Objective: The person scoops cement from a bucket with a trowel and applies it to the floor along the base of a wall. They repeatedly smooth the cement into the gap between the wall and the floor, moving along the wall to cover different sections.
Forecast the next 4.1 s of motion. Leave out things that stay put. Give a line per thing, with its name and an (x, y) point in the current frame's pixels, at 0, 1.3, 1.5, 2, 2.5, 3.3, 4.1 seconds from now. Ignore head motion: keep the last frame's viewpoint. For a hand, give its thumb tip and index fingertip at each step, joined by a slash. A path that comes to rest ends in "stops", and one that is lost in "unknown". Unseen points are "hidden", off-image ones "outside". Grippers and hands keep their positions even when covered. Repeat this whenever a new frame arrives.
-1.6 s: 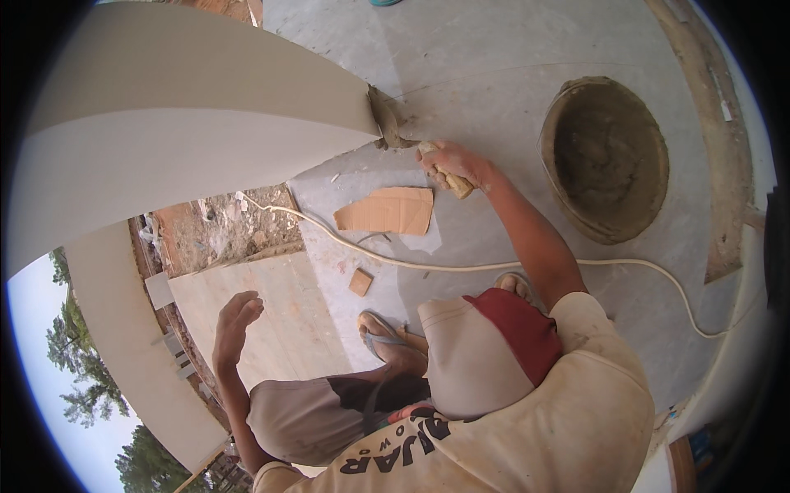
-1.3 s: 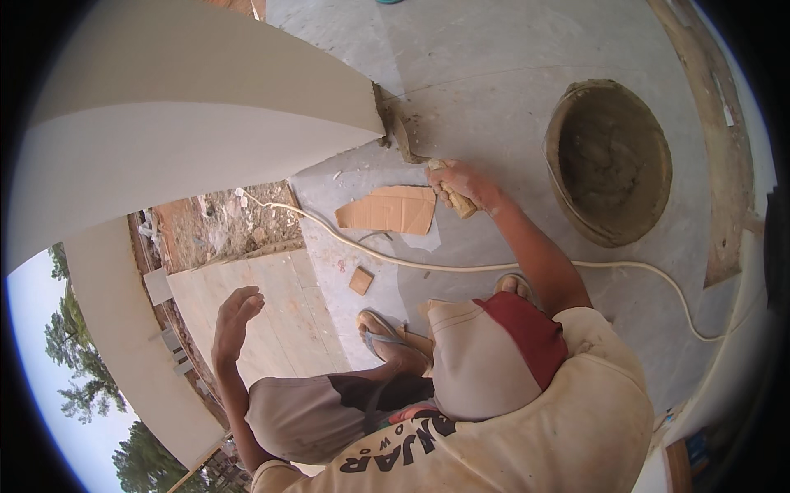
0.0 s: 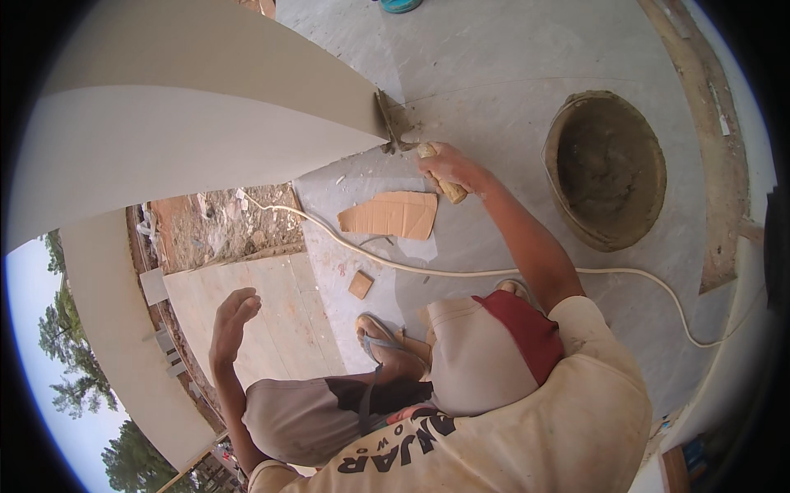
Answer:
cement trowel with wooden handle: (410, 145) (617, 151) (638, 181) (621, 180) (621, 194) (617, 193) (433, 155)
small torn cardboard piece: (391, 214) (391, 214) (391, 214) (360, 239) (366, 238) (363, 236) (353, 263)
left hand: (250, 300)/(254, 292) (422, 194)/(418, 159) (431, 180)/(418, 145) (395, 217)/(377, 195) (387, 191)/(362, 160) (377, 235)/(372, 204) (292, 282)/(278, 252)
right hand: (419, 165)/(421, 161) (628, 219)/(641, 194) (656, 246)/(667, 222) (646, 216)/(647, 192) (652, 235)/(652, 230) (639, 246)/(640, 231) (421, 202)/(436, 184)

